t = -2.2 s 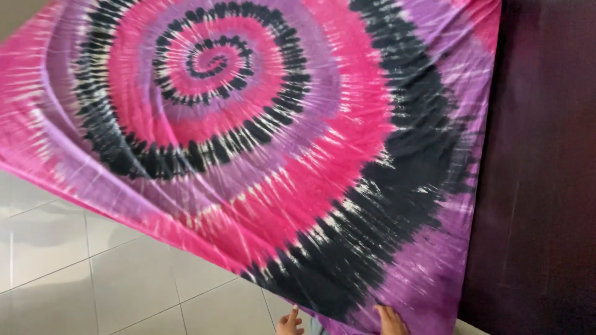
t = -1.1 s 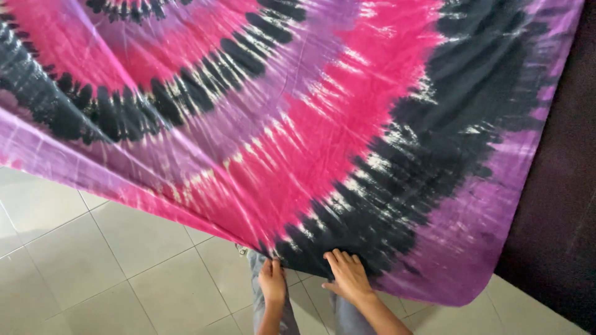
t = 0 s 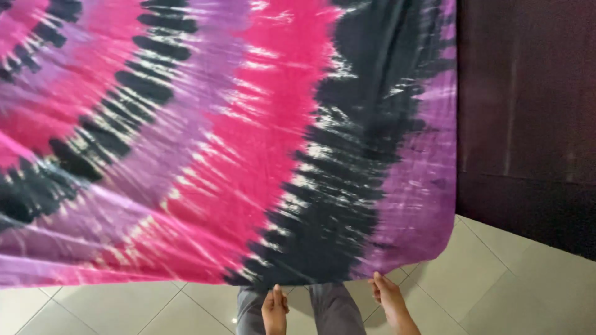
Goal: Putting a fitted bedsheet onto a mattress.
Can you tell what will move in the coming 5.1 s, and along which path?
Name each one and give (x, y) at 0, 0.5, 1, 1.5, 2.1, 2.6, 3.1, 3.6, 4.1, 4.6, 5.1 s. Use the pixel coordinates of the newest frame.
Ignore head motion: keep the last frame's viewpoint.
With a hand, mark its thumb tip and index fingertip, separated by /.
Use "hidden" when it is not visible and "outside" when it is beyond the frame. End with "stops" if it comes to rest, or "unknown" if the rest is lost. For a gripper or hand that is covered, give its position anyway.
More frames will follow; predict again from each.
pink, purple and black tie-dye fitted sheet: (228, 140) (284, 131) (273, 133) (229, 144) (114, 178) (36, 183) outside outside outside outside outside
left hand: (279, 287)/(287, 298) (370, 276)/(376, 296) (362, 260)/(366, 276) (203, 270)/(215, 267) (215, 281)/(222, 280) (64, 268)/(82, 268) (34, 300)/(47, 290) outside outside outside outside
right hand: (384, 273)/(373, 280) (439, 263)/(427, 268) (435, 251)/(433, 251) (389, 282)/(388, 287) (137, 295)/(138, 263) (146, 271)/(145, 268) (8, 292)/(33, 263) (7, 285)/(22, 284) outside outside outside

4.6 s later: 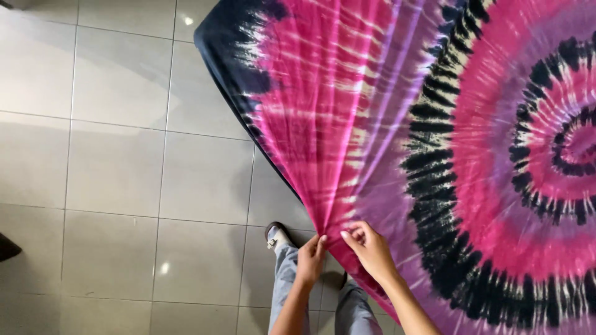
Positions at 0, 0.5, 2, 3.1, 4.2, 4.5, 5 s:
pink, purple and black tie-dye fitted sheet: (438, 149) (425, 120) outside outside outside outside outside
left hand: (323, 237)/(330, 241) (259, 187)/(265, 192) (191, 27)/(203, 60) (79, 61)/(76, 77) outside outside outside
right hand: (342, 236)/(348, 228) (315, 214)/(318, 218) (276, 96)/(273, 99) outside/(271, 11) outside outside outside

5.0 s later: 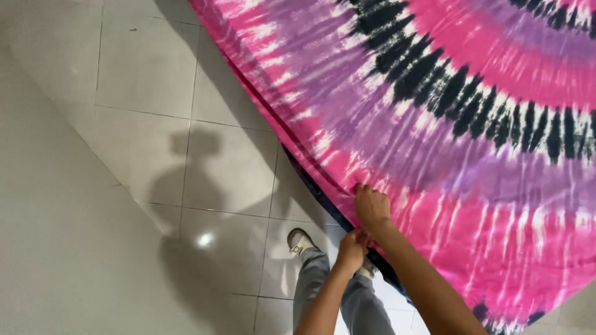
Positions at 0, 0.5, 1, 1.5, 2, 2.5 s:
pink, purple and black tie-dye fitted sheet: (433, 135) (417, 76) (407, 33) outside outside outside
left hand: (367, 232)/(372, 233) (308, 125)/(300, 136) (269, 112)/(279, 124) (232, 56)/(244, 68) (156, 2)/(169, 27) outside
right hand: (360, 196)/(363, 191) (336, 173)/(349, 184) (367, 134)/(361, 133) (352, 126)/(346, 127) (274, 97)/(265, 97) outside/(245, 5)

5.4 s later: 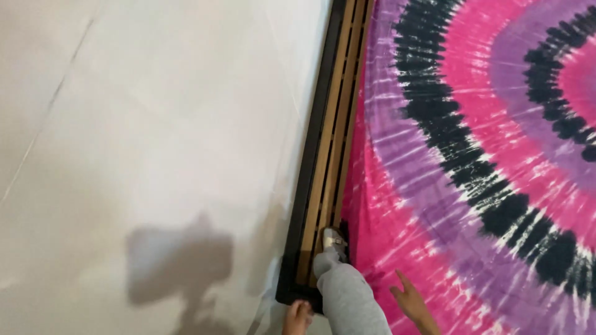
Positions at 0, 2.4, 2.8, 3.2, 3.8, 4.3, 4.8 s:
pink, purple and black tie-dye fitted sheet: (484, 167) (484, 167) (484, 167) (484, 167) (484, 167) (484, 167) outside
left hand: (307, 292)/(311, 298) outside outside outside outside outside outside
right hand: (392, 288)/(397, 272) outside outside outside outside outside outside

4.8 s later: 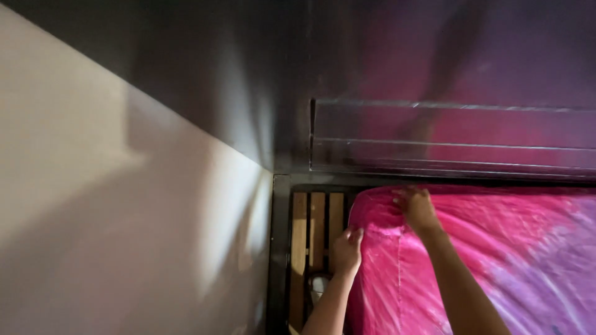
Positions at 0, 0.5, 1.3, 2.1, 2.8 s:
pink, purple and black tie-dye fitted sheet: (484, 261) (472, 261) (497, 271) (504, 277) (493, 271)
left hand: (361, 229)/(356, 231) (361, 223)/(361, 227) (360, 214)/(362, 216) (359, 223)/(359, 226) (353, 208)/(349, 219)
right hand: (396, 199)/(395, 192) (392, 186)/(391, 185) (406, 198)/(419, 197) (418, 207)/(425, 207) (408, 210)/(416, 207)

